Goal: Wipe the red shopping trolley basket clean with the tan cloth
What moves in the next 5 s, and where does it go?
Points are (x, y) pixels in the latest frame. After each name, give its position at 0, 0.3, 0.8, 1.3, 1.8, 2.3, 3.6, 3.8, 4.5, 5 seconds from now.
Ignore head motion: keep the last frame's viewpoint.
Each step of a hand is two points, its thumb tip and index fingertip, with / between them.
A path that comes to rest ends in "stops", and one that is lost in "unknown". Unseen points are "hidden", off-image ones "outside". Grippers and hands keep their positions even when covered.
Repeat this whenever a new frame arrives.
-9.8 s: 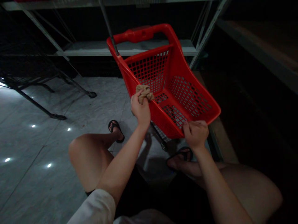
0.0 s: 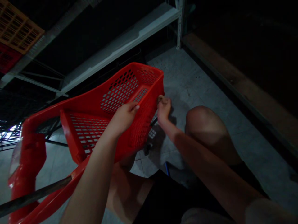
red shopping trolley: (105, 121) (104, 122) (97, 137) (98, 146) (101, 150) (97, 139) (120, 112) (119, 108) (126, 112) (126, 119)
tan cloth: hidden (139, 151) (143, 117) (165, 116) (173, 124) (170, 118) (203, 116) (186, 138) (185, 146) (202, 121)
left hand: (139, 106)/(142, 108) (138, 104)/(142, 108) (138, 124)/(143, 127) (142, 143)/(141, 140) (141, 157)/(141, 151) (131, 146)/(135, 141) (179, 133)/(172, 138) (175, 132)/(170, 137) (171, 142)/(167, 147) (171, 148)/(168, 153)

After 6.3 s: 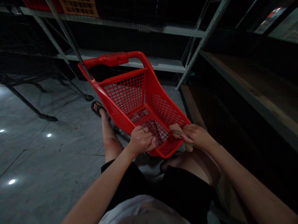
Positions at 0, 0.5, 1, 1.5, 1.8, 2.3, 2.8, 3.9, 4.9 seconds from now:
red shopping trolley: (139, 107) (138, 106) (143, 112) (149, 123) (147, 123) (148, 120) (152, 123) (161, 124) (168, 130)
tan cloth: (180, 134) (162, 144) (178, 148) (154, 124) (153, 88) (156, 88) (145, 95) (171, 105) (157, 118)
left hand: (154, 136)/(149, 143) (154, 137)/(149, 142) (158, 144)/(151, 150) (144, 142)/(143, 145) (126, 82)/(127, 76) (128, 86)/(131, 80) (133, 83)/(137, 79) (148, 88)/(155, 85) (157, 91)/(162, 88)
right hand: (179, 134)/(182, 136) (165, 145)/(169, 150) (165, 155)/(167, 161) (154, 108)/(145, 104) (161, 84)/(159, 77) (147, 88)/(146, 87) (139, 95)/(136, 93) (168, 103)/(173, 103) (149, 115)/(145, 113)

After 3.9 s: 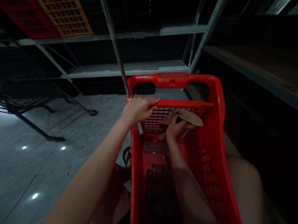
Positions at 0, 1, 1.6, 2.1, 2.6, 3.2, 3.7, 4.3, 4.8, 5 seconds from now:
red shopping trolley: (177, 152) (187, 160) (187, 160) (187, 161) (188, 161) (187, 161) (186, 161) (182, 162) (184, 158) (183, 159)
tan cloth: (183, 118) (168, 134) (164, 132) (167, 135) (155, 129) (173, 126) (207, 115) (190, 131) (186, 137) (179, 142)
left hand: (154, 106)/(161, 100) (166, 109)/(171, 104) (165, 110)/(170, 104) (164, 110)/(169, 104) (166, 108)/(169, 105) (165, 110)/(170, 105) (165, 110)/(169, 105) (163, 110)/(167, 105) stops
right hand: (179, 117)/(185, 115) (158, 132)/(153, 130) (162, 135)/(158, 133) (158, 136)/(154, 135) (151, 128)/(149, 123) (171, 129)/(167, 126) (209, 118)/(211, 110) (188, 132)/(189, 127) (184, 138)/(188, 131) (173, 140)/(179, 132)

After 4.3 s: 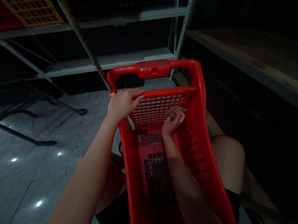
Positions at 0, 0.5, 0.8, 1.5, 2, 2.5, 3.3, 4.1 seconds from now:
red shopping trolley: (163, 140) (165, 136) (164, 137) (167, 134) (167, 135) (164, 140) (162, 148) (164, 148)
tan cloth: (174, 114) (171, 120) (165, 126) (154, 113) (123, 101) (139, 148) (133, 143) (139, 170)
left hand: (142, 95)/(146, 90) (141, 95)/(146, 90) (141, 94)/(146, 91) (142, 95)/(146, 89) (117, 100)/(113, 82) (125, 111)/(112, 98) (117, 121)/(108, 110) (127, 160)/(123, 141)
right hand: (172, 115)/(172, 110) (170, 121)/(173, 115) (160, 125)/(165, 117) (153, 119)/(152, 114) (124, 105)/(122, 97) (136, 150)/(135, 149) (130, 145)/(129, 141) (136, 173)/(130, 164)

